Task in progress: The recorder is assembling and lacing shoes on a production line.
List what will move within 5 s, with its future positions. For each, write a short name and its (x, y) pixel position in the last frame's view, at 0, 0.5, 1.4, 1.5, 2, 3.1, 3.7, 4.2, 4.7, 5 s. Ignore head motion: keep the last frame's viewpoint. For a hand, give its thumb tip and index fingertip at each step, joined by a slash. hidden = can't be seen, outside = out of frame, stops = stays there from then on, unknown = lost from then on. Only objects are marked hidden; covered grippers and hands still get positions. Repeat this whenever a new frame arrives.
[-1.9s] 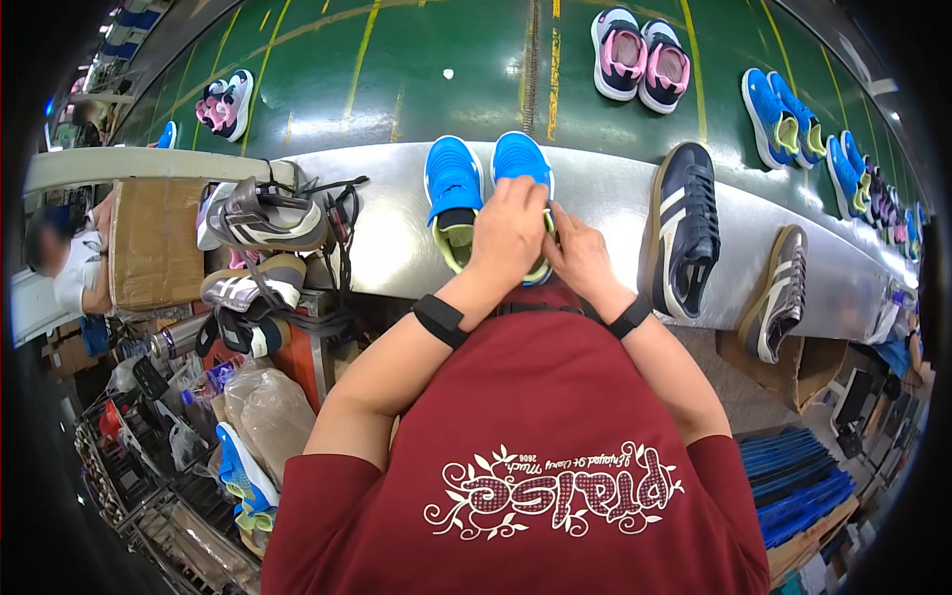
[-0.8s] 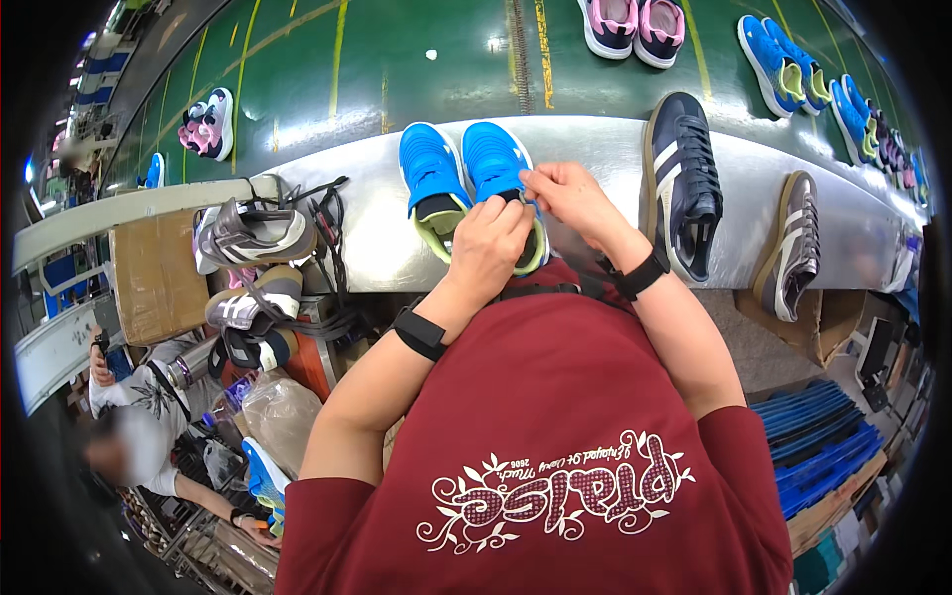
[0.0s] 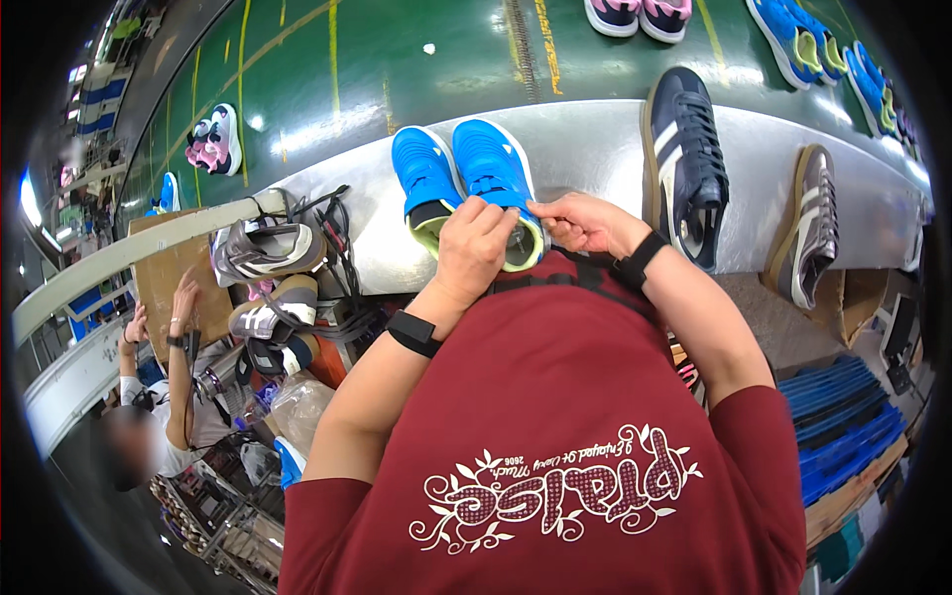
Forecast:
blue sneaker with green lining: (500, 187) (498, 184) (510, 163) (510, 163) (510, 163) (510, 163) (510, 163) (527, 137) (556, 17) (556, 17)
blue sneaker with green lining: (427, 186) (430, 191) (444, 177) (450, 175) (449, 176) (466, 183) (465, 195) (488, 168) (497, 24) (497, 24)
navy, white and pink sneaker: hidden hidden hidden hidden (296, 147) (296, 147) (296, 147) (296, 147) (296, 147) (318, 114)
left hand: (506, 224)/(517, 210) (455, 237)/(449, 217) (432, 215)/(432, 209) (428, 212)/(429, 208) (422, 197)/(436, 220) (453, 213)/(462, 235) (425, 218)/(442, 226) (453, 185)/(457, 188) (293, 162)/(299, 126) (309, 134)/(304, 126)
right hand: (528, 199)/(552, 217) (533, 215)/(535, 177) (463, 254)/(457, 229) (465, 254)/(460, 227) (450, 252)/(458, 230) (480, 243)/(500, 242) (482, 243)/(483, 227) (519, 244)/(520, 212) (516, 123)/(512, 103) (523, 188)/(519, 177)

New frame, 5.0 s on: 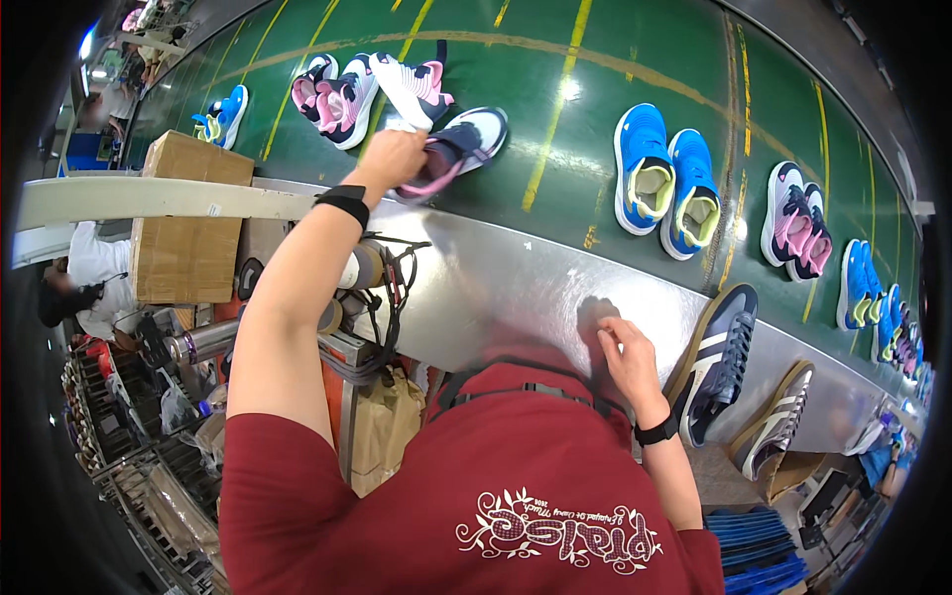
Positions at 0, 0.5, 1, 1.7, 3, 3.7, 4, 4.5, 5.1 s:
navy, white and pink sneaker: (452, 152) (578, 259) (565, 256) (555, 254) (555, 321) (560, 323) (561, 324) (556, 321) (606, 336)
navy, white and pink sneaker: (412, 88) (412, 88) (395, 93) (459, 200) (468, 262) (468, 262) (468, 262) (468, 262) (482, 303)
left hand: (418, 154)/(415, 142) (531, 263)/(534, 256) (411, 139)/(408, 134) (451, 229)/(445, 223) (554, 364)/(563, 354) (544, 361)/(559, 344) (541, 358)/(559, 346) (523, 348)/(528, 334) (478, 327)/(477, 313)
right hand: (605, 334)/(605, 322) (575, 294)/(599, 263) (576, 302)/(591, 270) (572, 283)/(585, 256) (571, 356)/(580, 332) (586, 329)/(586, 349) (577, 333)/(584, 358) (569, 349)/(583, 321) (580, 345)/(582, 327)

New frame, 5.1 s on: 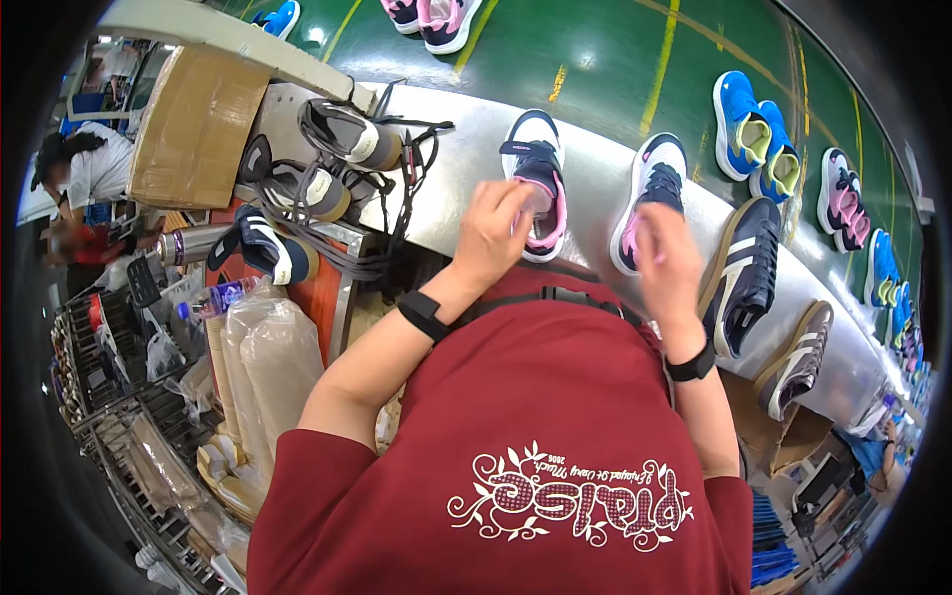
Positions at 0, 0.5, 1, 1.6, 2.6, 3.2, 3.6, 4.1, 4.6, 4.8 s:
navy, white and pink sneaker: (652, 199) (652, 199) (652, 199) (652, 199) (652, 199) (652, 199) (662, 203) (679, 92) (706, 95) (706, 95)
navy, white and pink sneaker: (535, 181) (575, 167) (570, 169) (580, 192) (600, 194) (571, 201) (575, 190) (628, 68) (658, 70) (658, 70)
navy, white and pink sneaker: (449, 22) (449, 22) (449, 22) (449, 22) (449, 22) (449, 22) (449, 22) (449, 22) (449, 22) outside
navy, white and pink sneaker: (403, 12) (403, 12) (403, 12) (403, 12) (403, 12) (403, 12) (403, 12) (403, 12) (403, 12) outside
left hand: (529, 207)/(530, 191) (596, 200)/(595, 192) (575, 223)/(584, 205) (549, 161)/(538, 180) (595, 205)/(585, 223) (545, 202)/(533, 193) (628, 291)/(653, 241) (664, 120)/(672, 75) (537, 57)/(535, 25) (550, 55)/(538, 26)
right hand: (639, 231)/(643, 210) (549, 243)/(534, 210) (559, 246)/(550, 221) (568, 264)/(574, 241) (584, 247)/(590, 247) (578, 251)/(585, 244) (691, 215)/(677, 197) (716, 198)/(706, 187) (677, 239)/(702, 210) (677, 238)/(702, 209)

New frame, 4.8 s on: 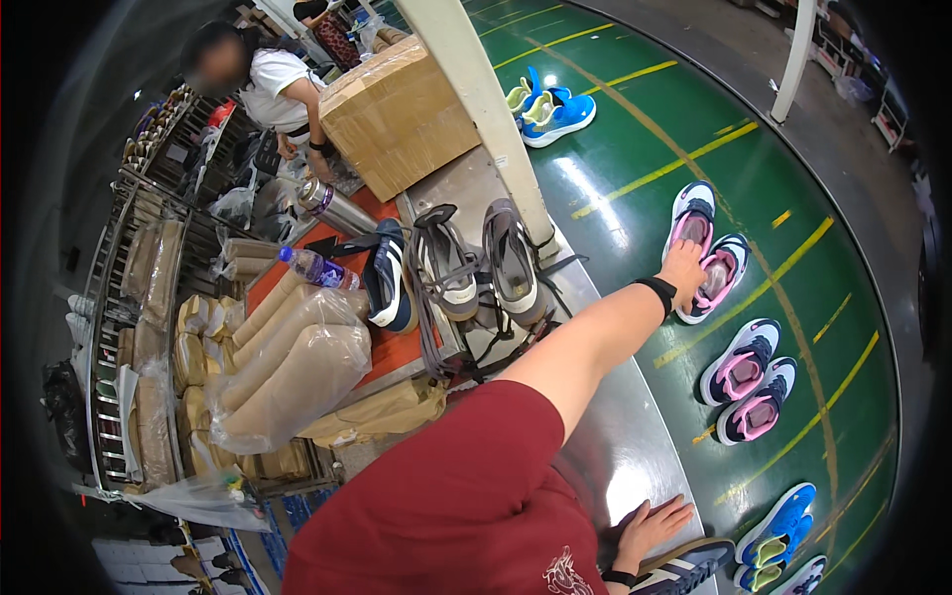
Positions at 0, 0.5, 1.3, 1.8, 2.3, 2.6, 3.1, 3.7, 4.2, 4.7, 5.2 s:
navy, white and pink sneaker: (714, 278) (661, 419) (631, 485) (619, 490) (620, 482) (622, 482) (621, 487) (620, 478) (620, 477) (648, 498) (646, 498)
navy, white and pink sneaker: (690, 226) (623, 382) (598, 427) (598, 427) (598, 427) (598, 427) (598, 427) (598, 427) (598, 427) (592, 433) (601, 416)
left hand: (683, 311)/(695, 280) (621, 462)/(628, 435) (619, 496)/(645, 490) (587, 486)/(612, 493) (590, 502)/(606, 502) (593, 505)/(611, 504) (596, 507)/(613, 507) (594, 497)/(613, 502) (597, 503)/(612, 506) (580, 450)/(593, 447) (581, 396)/(567, 403)
right hand: (649, 504)/(684, 498) (666, 483)/(687, 468) (623, 498)/(653, 483) (607, 511)/(635, 492) (606, 510)/(632, 493) (606, 510)/(629, 491) (646, 501)/(631, 510) (617, 496)/(604, 509) (602, 503)/(627, 492) (630, 512)/(646, 500) (552, 447)/(572, 442)

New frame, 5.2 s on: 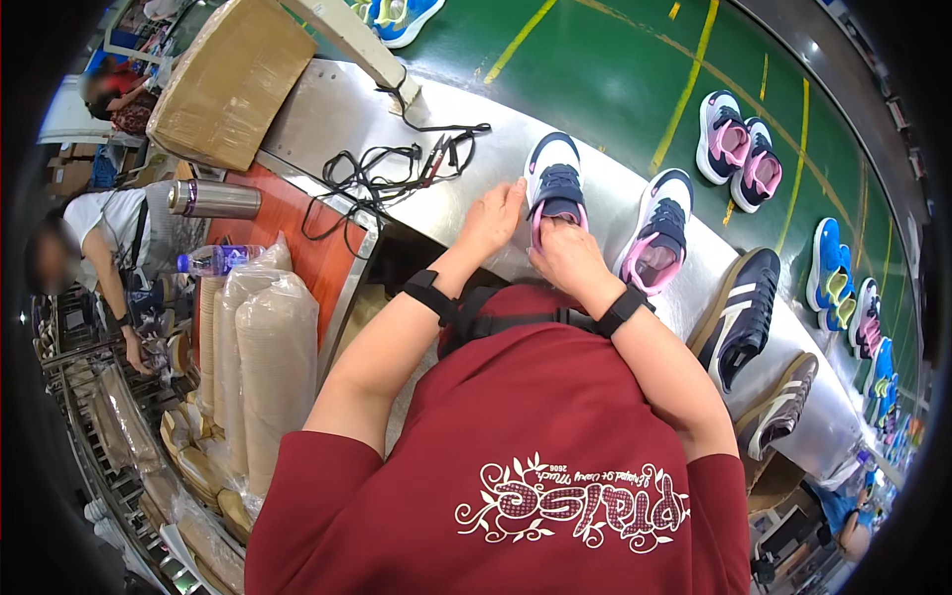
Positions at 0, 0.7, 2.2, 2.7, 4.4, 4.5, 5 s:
navy, white and pink sneaker: (556, 193) (578, 213) (601, 224) (638, 91) stops
blue sneaker with green lining: (408, 18) (408, 18) (408, 18) (408, 18) (472, 16) (471, 17) (561, 69)
blue sneaker with green lining: (369, 10) (369, 10) (369, 10) (369, 10) (425, 8) (424, 9) (504, 63)
left hand: (522, 180)/(516, 204) (577, 224)/(553, 253) (592, 237)/(565, 257) (562, 238)/(560, 218) (451, 60)/(438, 33) (450, 62)/(436, 36) (554, 133)/(527, 110)
right hand: (532, 252)/(548, 236) (556, 267)/(568, 264) (575, 262)/(583, 274) (678, 267)/(702, 243) (637, 303)/(676, 268) (637, 302)/(676, 268) (650, 278)/(668, 255)

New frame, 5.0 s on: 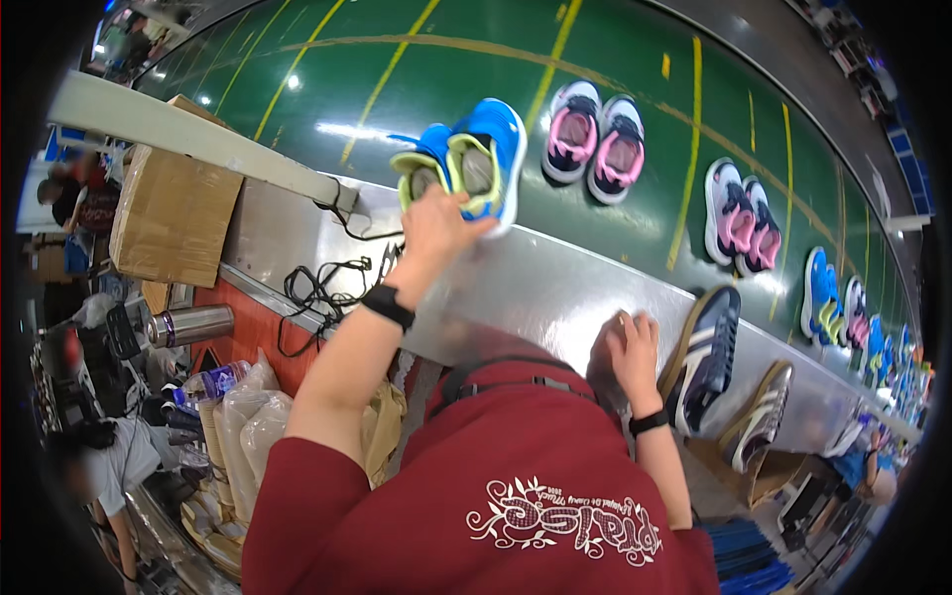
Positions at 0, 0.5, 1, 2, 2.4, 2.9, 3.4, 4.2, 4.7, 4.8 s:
blue sneaker with green lining: (485, 164) (610, 301) (601, 313) (598, 323) (591, 319) (582, 312) (598, 298) stops
blue sneaker with green lining: (425, 170) (541, 307) (541, 307) (541, 307) (541, 307) (544, 305) (532, 317) (525, 313) (516, 320) (516, 320)
left hand: (491, 224)/(461, 201) (608, 371)/(617, 358) (591, 337)/(603, 325) (583, 357)/(598, 342) (582, 351)/(596, 344) (561, 362)/(570, 350) (513, 327)/(510, 305) (522, 337)/(535, 324) (506, 348)/(504, 336) (485, 317)/(481, 313)
right hand: (611, 337)/(625, 311) (598, 337)/(618, 302) (590, 349)/(601, 315) (616, 309)/(610, 328) (604, 329)/(601, 348) (589, 350)/(604, 325) (553, 345)/(564, 313) (554, 333)/(557, 316) (545, 350)/(548, 330) (524, 357)/(531, 349)

